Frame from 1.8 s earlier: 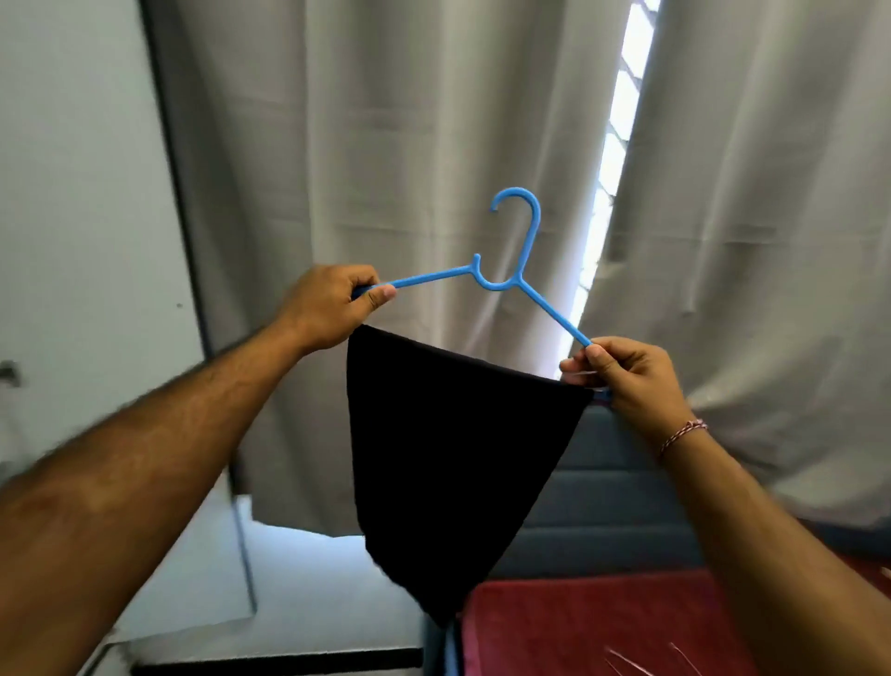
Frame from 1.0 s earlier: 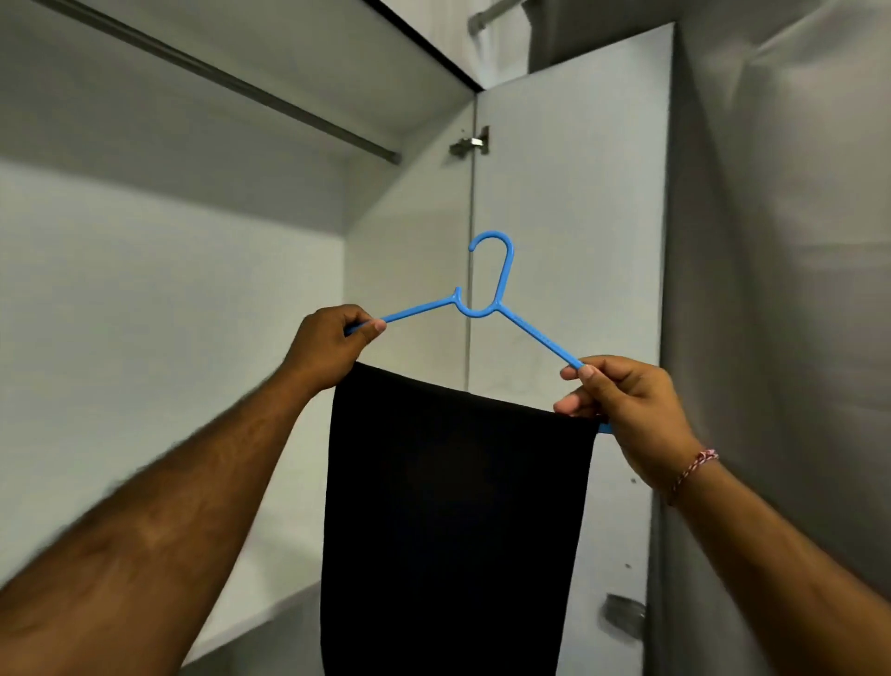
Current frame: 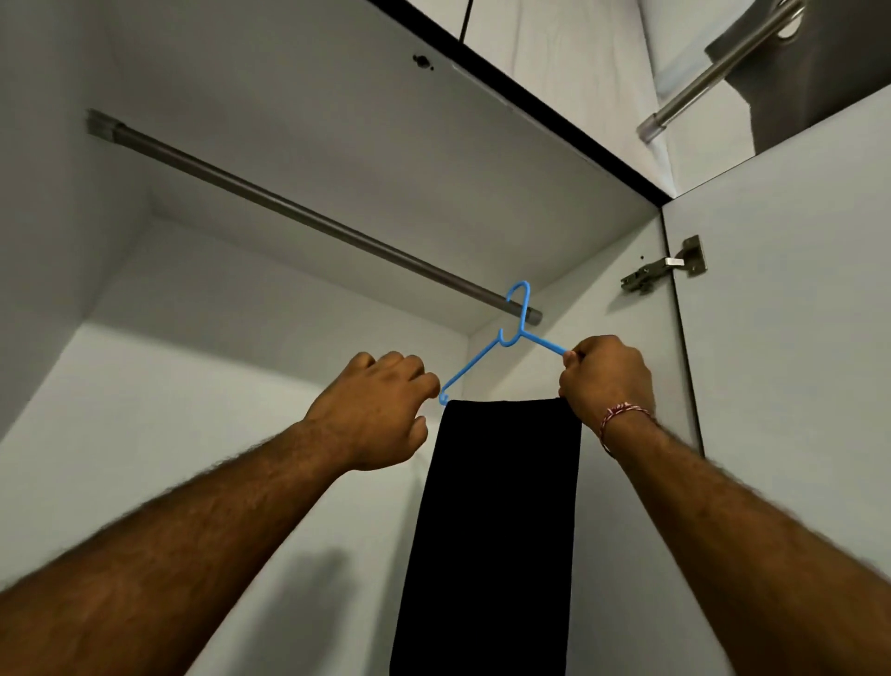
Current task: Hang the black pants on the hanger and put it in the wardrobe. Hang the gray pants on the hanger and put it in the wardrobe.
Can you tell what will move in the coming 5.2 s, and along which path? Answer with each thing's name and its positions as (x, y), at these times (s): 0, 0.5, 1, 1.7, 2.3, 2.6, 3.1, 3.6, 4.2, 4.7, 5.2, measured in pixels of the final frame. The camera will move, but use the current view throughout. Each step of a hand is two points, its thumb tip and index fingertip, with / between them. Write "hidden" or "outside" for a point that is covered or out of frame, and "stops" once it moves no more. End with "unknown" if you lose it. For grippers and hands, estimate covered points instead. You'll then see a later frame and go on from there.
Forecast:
blue plastic hanger: (510, 343) (507, 348) (523, 373) (516, 391) hidden hidden hidden hidden hidden hidden hidden
black pants: (494, 530) (497, 507) (507, 536) outside outside hidden hidden hidden hidden hidden hidden
left hand: (427, 410)/(436, 380) (464, 420)/(469, 396) (497, 435)/(504, 403) (544, 583)/(529, 498) unknown
right hand: (567, 351)/(573, 363) (548, 346)/(560, 347) (562, 366)/(563, 362) (616, 579)/(597, 498) unknown

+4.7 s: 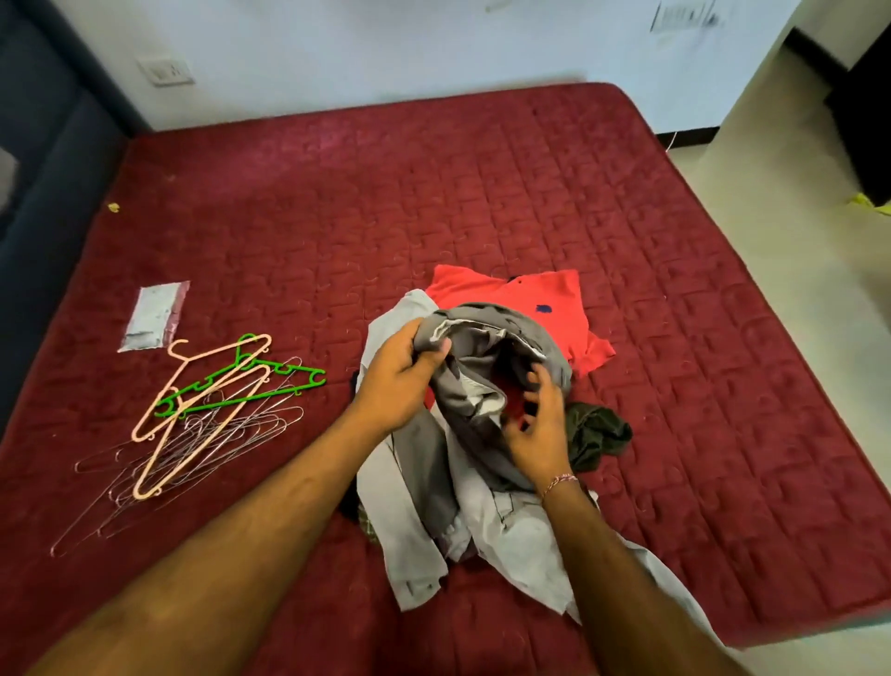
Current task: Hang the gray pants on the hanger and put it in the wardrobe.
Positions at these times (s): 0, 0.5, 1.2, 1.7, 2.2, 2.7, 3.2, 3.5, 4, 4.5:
gray pants: (487, 383) (370, 403) (350, 466) (366, 478) (307, 579) (352, 535) (270, 560) (240, 582) (217, 548) (211, 559)
left hand: (443, 341)/(453, 329) (89, 302)/(158, 317) (76, 579)/(122, 520) (88, 611)/(84, 618) (169, 562)/(204, 534) (187, 593)/(203, 572) (116, 571)/(132, 563) outside outside outside
right hand: (507, 422)/(535, 367) (451, 410)/(437, 401) outside (248, 380)/(244, 393) (179, 569)/(183, 551) (247, 539)/(277, 530) (254, 608)/(211, 553) (200, 591)/(173, 567) (199, 519)/(181, 508) (88, 511)/(82, 500)

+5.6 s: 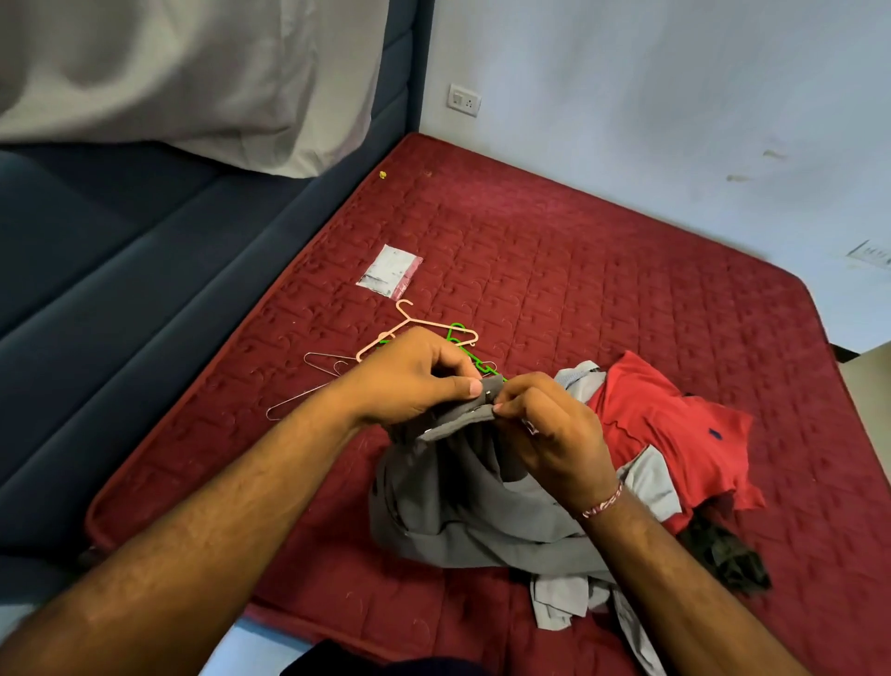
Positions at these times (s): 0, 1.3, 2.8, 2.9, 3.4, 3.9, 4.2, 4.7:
gray pants: (459, 502) (592, 546) (621, 577) (620, 580) (602, 570) (613, 581) (600, 585) (587, 586)
left hand: (476, 387)/(476, 398) (596, 451)/(590, 458) (612, 503)/(591, 509) (617, 510)/(594, 516) (576, 497)/(547, 505) (588, 502)/(562, 509) (556, 510)/(557, 518) (531, 520)/(529, 524)
right hand: (503, 402)/(508, 410) (599, 454)/(595, 453) (583, 505)/(579, 469) (581, 510)/(573, 464) (588, 479)/(586, 466) (595, 484)/(603, 477) (585, 492)/(599, 489) (574, 497)/(593, 495)

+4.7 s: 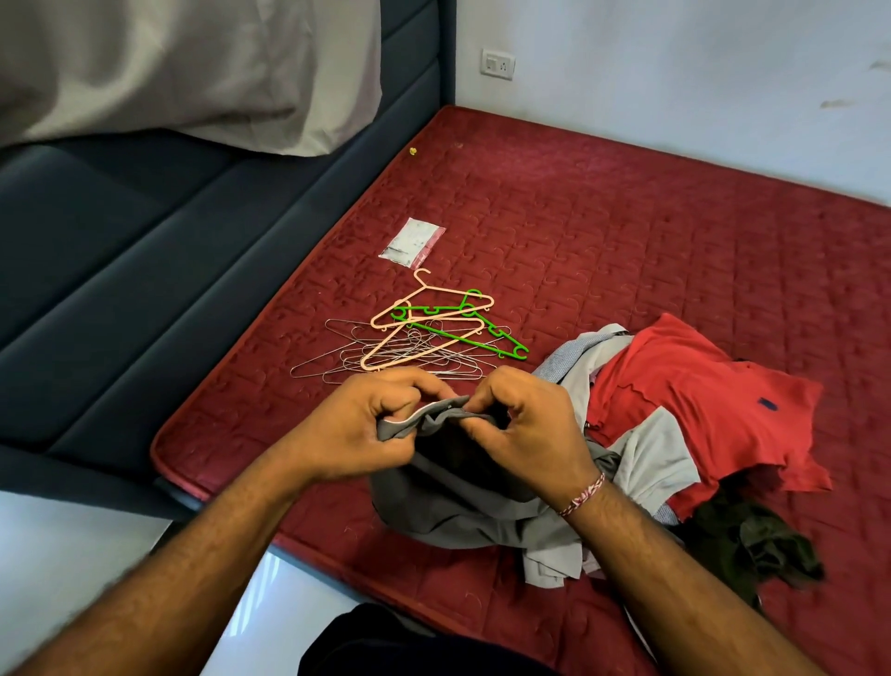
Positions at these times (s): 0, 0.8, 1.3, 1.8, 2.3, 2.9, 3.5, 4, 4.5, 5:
gray pants: (452, 495) (459, 445) (475, 377) (529, 228) (546, 151) (548, 183) (580, 120) (712, 56) (778, 113) outside
left hand: (407, 432)/(383, 427) (332, 364)/(320, 346) (297, 302)/(299, 276) (287, 59)/(302, 79) outside outside outside outside outside outside
right hand: (463, 417)/(476, 413) (519, 405)/(538, 393) (500, 288)/(555, 291) (718, 15)/outside outside outside outside unknown

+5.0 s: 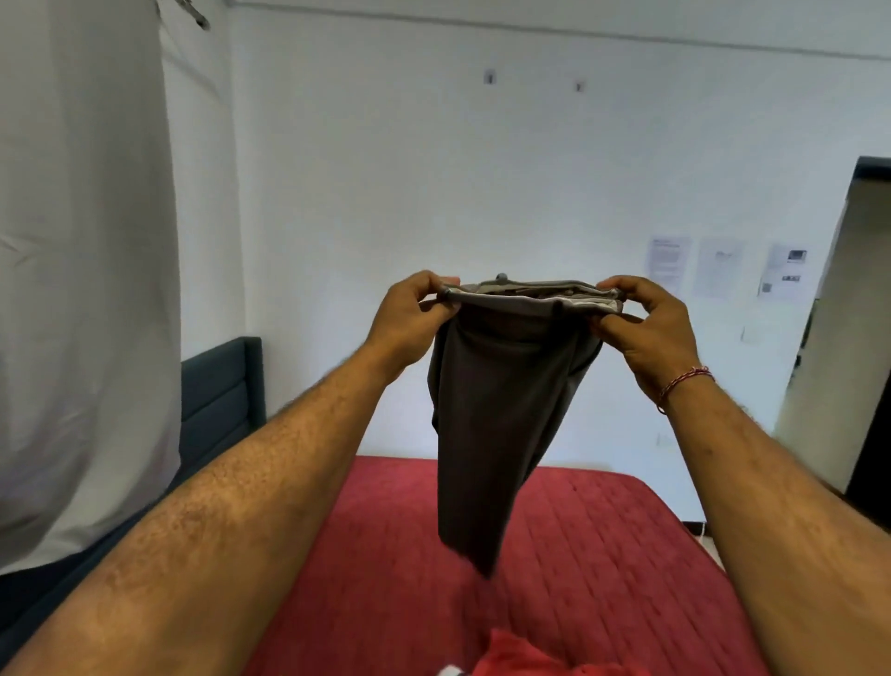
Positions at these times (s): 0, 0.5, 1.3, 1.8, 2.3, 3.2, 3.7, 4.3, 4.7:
gray pants: (501, 404) outside outside stops
left hand: (453, 299)/(456, 296) outside outside outside outside outside outside outside outside
right hand: (592, 319)/(595, 289) outside outside outside outside outside outside outside outside

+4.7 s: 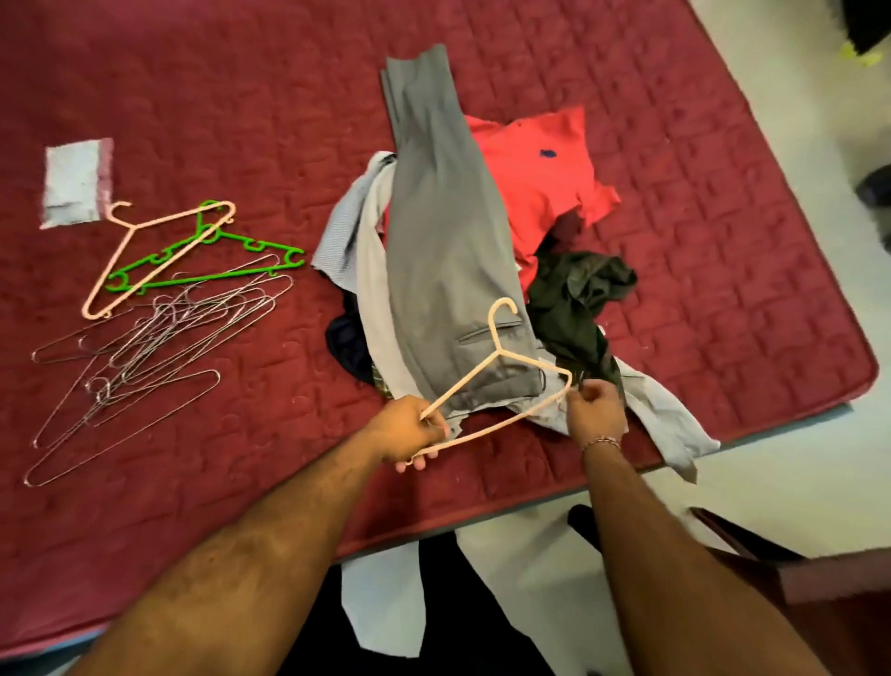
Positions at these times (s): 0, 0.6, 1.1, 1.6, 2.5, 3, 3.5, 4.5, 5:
gray pants: (448, 244) (448, 244) (452, 261) (442, 245) (516, 193) (405, 38) (394, 82) outside hidden
peach plastic hanger: (498, 376) (503, 386) (491, 395) (470, 327) outside outside outside hidden hidden
left hand: (441, 431)/(444, 438) (438, 463)/(438, 457) (419, 466)/(422, 466) (395, 414)/(393, 424) (244, 12)/(234, 26) outside outside unknown
right hand: (565, 392)/(579, 390) (502, 377)/(518, 389) (479, 376)/(487, 385) (467, 367)/(511, 360) (575, 372)/(587, 328) (444, 30)/outside outside unknown

